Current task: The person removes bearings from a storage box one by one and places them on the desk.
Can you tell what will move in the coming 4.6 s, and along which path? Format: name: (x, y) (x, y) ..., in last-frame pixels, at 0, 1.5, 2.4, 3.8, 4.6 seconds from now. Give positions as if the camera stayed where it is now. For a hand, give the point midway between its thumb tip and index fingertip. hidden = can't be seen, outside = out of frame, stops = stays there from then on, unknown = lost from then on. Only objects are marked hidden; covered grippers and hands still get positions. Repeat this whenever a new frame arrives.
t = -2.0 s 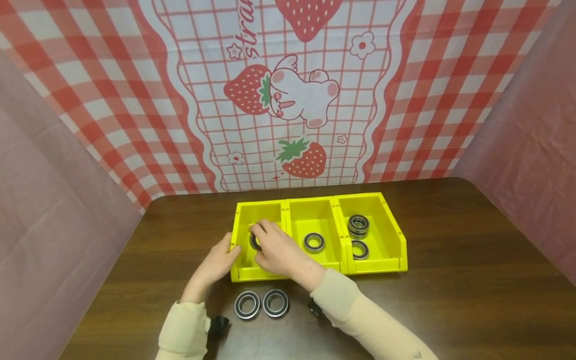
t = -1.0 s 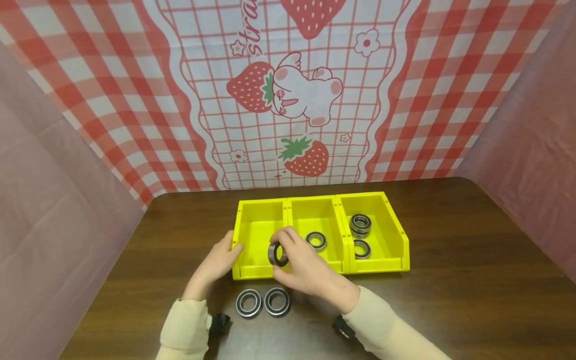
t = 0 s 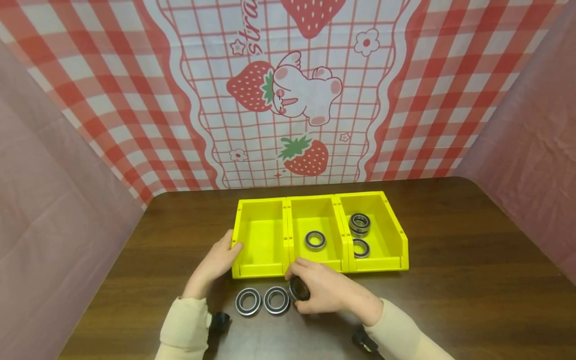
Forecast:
right hand: (297, 290) (304, 298) (302, 301) (311, 231) (313, 234)

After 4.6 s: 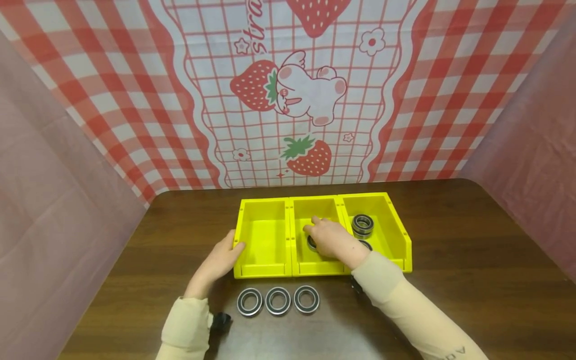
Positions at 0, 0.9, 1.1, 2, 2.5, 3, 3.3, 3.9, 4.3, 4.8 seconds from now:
steel ball bearing with black seal: (317, 241) (315, 241) (315, 241) (315, 241) (316, 242) (316, 244) (316, 245) (317, 247) (317, 249) (319, 257)
right hand: (315, 234) (314, 244) (313, 244) (316, 244) (317, 244) (316, 246) (315, 245) (314, 246) (314, 248) (317, 256)

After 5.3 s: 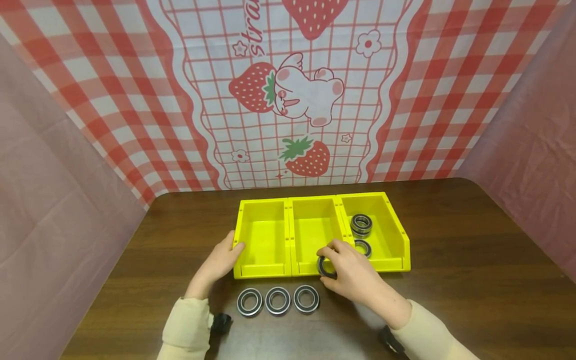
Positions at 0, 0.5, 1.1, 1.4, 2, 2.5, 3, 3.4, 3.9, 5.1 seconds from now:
steel ball bearing with black seal: (328, 266) (330, 284) (334, 293) stops
left hand: (249, 239) (249, 238) (249, 239) (249, 238) (249, 238) (249, 239) (249, 239) (248, 235) (247, 226) (297, 228)
right hand: (324, 266) (327, 284) (329, 295) (328, 297) (330, 299) (331, 300) (329, 294) (343, 275) (368, 244) (360, 240)

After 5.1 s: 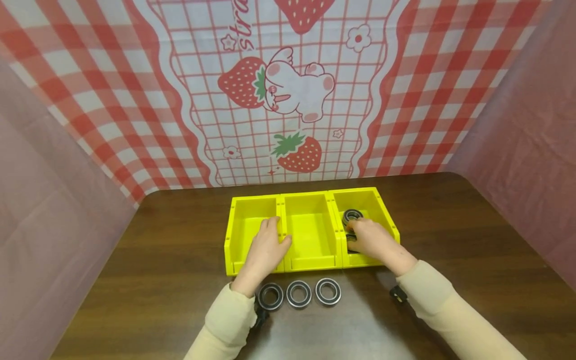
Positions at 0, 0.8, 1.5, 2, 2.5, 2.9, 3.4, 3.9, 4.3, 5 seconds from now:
steel ball bearing with black seal: (354, 243) (352, 239) (351, 236) (351, 234) (356, 233) (358, 235) (360, 238) (360, 257) (359, 274) (355, 288)
right hand: (352, 235) (348, 239) (349, 240) (350, 239) (355, 237) (356, 233) (357, 234) (357, 255) (356, 274) (351, 289)

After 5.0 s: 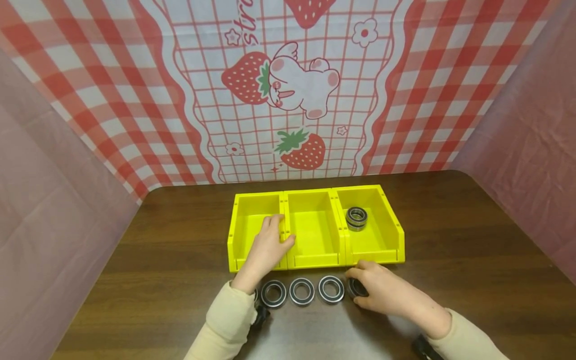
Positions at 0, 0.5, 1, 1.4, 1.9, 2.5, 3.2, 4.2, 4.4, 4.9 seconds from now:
left hand: (294, 225) (294, 225) (294, 225) (294, 223) (314, 221) (340, 246) (341, 251) stops
right hand: (355, 287) (354, 289) (354, 289) (353, 287) (361, 254) (361, 220) (356, 214) stops

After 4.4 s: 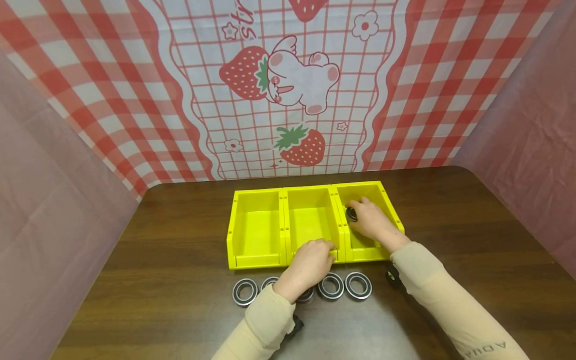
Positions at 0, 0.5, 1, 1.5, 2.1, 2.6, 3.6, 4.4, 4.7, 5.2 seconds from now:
steel ball bearing with black seal: (356, 213) (356, 214) (357, 216) (358, 217) (363, 224) (367, 232) (386, 263) (388, 282) stops
right hand: (353, 212) (354, 212) (355, 214) (357, 217) (360, 223) (364, 232) (379, 264) (381, 285) stops

